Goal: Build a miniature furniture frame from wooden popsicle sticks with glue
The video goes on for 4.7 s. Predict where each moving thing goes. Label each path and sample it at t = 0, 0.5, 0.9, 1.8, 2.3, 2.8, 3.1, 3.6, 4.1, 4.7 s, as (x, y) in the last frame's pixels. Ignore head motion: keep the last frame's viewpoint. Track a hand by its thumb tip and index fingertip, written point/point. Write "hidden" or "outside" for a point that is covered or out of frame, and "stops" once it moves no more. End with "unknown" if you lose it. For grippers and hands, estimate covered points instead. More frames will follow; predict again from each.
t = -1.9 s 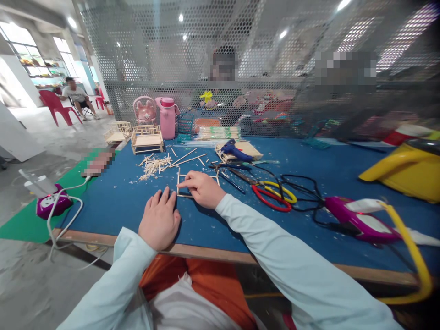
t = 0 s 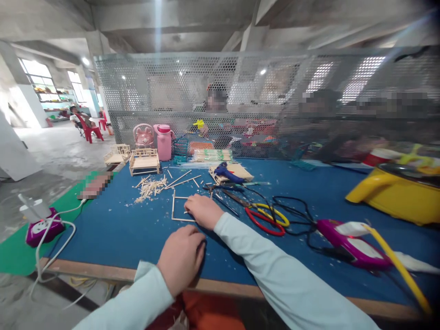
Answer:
rectangular wooden stick frame: (189, 209) (188, 208) (195, 211) (189, 208) (198, 217) stops
short wooden stick: hidden hidden (211, 196) (225, 183) (220, 187) (198, 213) (184, 230) (183, 231) (180, 230) (160, 226)
blue hot glue gun: (225, 172) (225, 172) (225, 172) (225, 172) (225, 172) (225, 172) (225, 172) (223, 172) (228, 169) (227, 201)
left hand: (201, 242)/(205, 246) (195, 227)/(199, 228) (196, 224)/(199, 227) (190, 220)/(191, 224) (181, 221)/(185, 227) (176, 221)/(180, 211) (181, 233)/(180, 215) (181, 233)/(185, 230) (180, 232)/(183, 231) (162, 229)/(162, 228)
right hand: (190, 210)/(188, 214) (191, 210)/(183, 207) (213, 194)/(210, 193) (227, 178)/(228, 184) (223, 182)/(224, 188) (187, 219)/(188, 222) (182, 225)/(184, 228) (224, 176)/(223, 168) (229, 177)/(229, 176) (231, 208)/(241, 218)

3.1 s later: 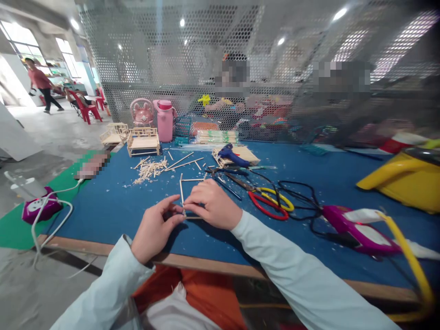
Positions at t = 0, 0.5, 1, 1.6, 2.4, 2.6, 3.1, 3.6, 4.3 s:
short wooden stick: (184, 212) (183, 212) (180, 211) (160, 206) (162, 208) (162, 208) (162, 208) (166, 205) (184, 207)
blue hot glue gun: (232, 155) (228, 154) (234, 150) (232, 184) (213, 204) (212, 204) (213, 204) (227, 177) (238, 154)
left hand: (182, 214)/(181, 197) (181, 214)/(185, 212) (181, 213)/(184, 212) (162, 210)/(162, 209) (164, 210)/(165, 210) (164, 210)/(165, 210) (164, 211)/(165, 211) (171, 207)/(172, 208) (185, 210)/(182, 179)
right hand: (183, 207)/(185, 210) (229, 158)/(229, 150) (234, 159)/(234, 159) (237, 191)/(246, 202) (216, 209)/(225, 215) stops

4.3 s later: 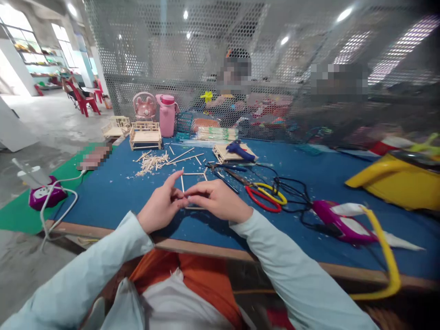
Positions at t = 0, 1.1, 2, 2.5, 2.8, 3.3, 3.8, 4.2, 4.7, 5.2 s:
left hand: (186, 201)/(183, 173) (171, 208)/(174, 201) (179, 201)/(184, 200) (191, 200)/(189, 200) (190, 199)/(189, 200) (174, 193)/(179, 194) (168, 210)/(172, 203) (178, 218)/(178, 200) (185, 220)/(183, 191) (191, 225)/(189, 196)
right hand: (188, 198)/(183, 197) (192, 201)/(188, 203) (192, 201)/(188, 204) (191, 202)/(186, 204) (190, 202)/(186, 204) (234, 202)/(230, 194) (222, 216)/(210, 201) (218, 212)/(215, 201) (214, 208)/(215, 201) (214, 208)/(215, 201)

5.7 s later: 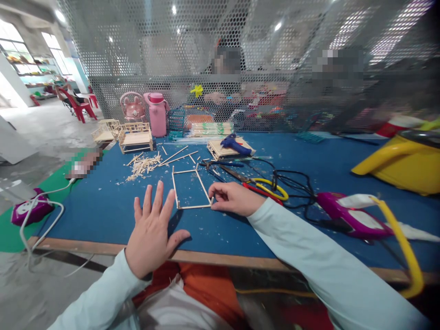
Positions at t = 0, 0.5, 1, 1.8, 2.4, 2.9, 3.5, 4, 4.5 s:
short wooden stick: (179, 204) (179, 204) (179, 204) (179, 204) (179, 204) (179, 204) (181, 204) (198, 216) (196, 206)
left hand: (186, 228)/(175, 191) (182, 224)/(164, 187) unknown
right hand: (211, 209)/(211, 200) (215, 173)/(198, 158) (214, 174)/(197, 162) (214, 175)/(200, 157) (211, 178)/(198, 178) (216, 176)/(201, 171) (226, 167)/(222, 164) (223, 181)/(231, 183) (209, 158)/(206, 160)

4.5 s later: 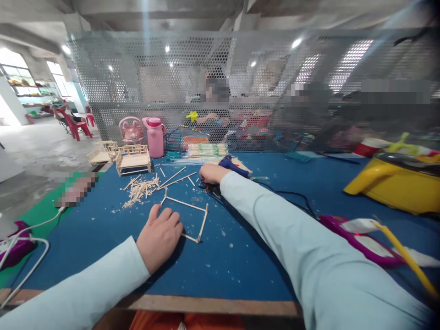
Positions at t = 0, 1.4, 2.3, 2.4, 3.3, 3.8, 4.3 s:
rectangular wooden stick frame: (182, 217) (172, 209) stops
short wooden stick: (199, 238) (192, 223) hidden hidden (190, 225) stops
short wooden stick: hidden (199, 219) (192, 222) (192, 222) (205, 218) (200, 230) (193, 245)
left hand: (178, 227)/(176, 232) (182, 226)/(185, 220) (184, 223)/(186, 226) (184, 223)/(186, 227) (184, 229)/(189, 218) (199, 246)/(202, 251) (190, 241)/(189, 243)
right hand: (206, 179)/(203, 181) (198, 220)/(198, 219) (194, 222)/(191, 224) (194, 222)/(191, 224) (205, 221)/(205, 224) (203, 251)/(201, 251) (217, 226)/(208, 223)

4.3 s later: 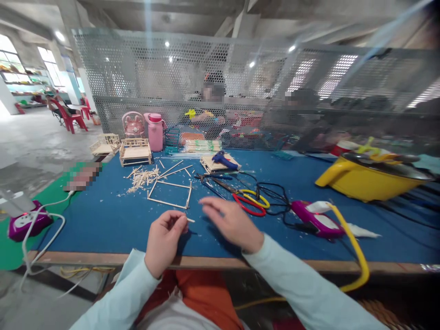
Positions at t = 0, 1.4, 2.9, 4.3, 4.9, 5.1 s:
scissors with red and yellow handles: (239, 194) (214, 207) (211, 219) (209, 217) (231, 194) (226, 195)
short wooden stick: (190, 220) (208, 190) (202, 196) (206, 199) (209, 198) (202, 192)
left hand: (187, 217)/(187, 219) (207, 189)/(205, 193) (197, 191)/(197, 211) (203, 199)/(202, 212) (211, 204)/(212, 200) (205, 196)/(207, 201)
right hand: (210, 206)/(202, 205) (212, 219)/(198, 207) (215, 239)/(196, 200) (199, 220)/(198, 222) (212, 197)/(214, 190) (208, 199)/(211, 193)

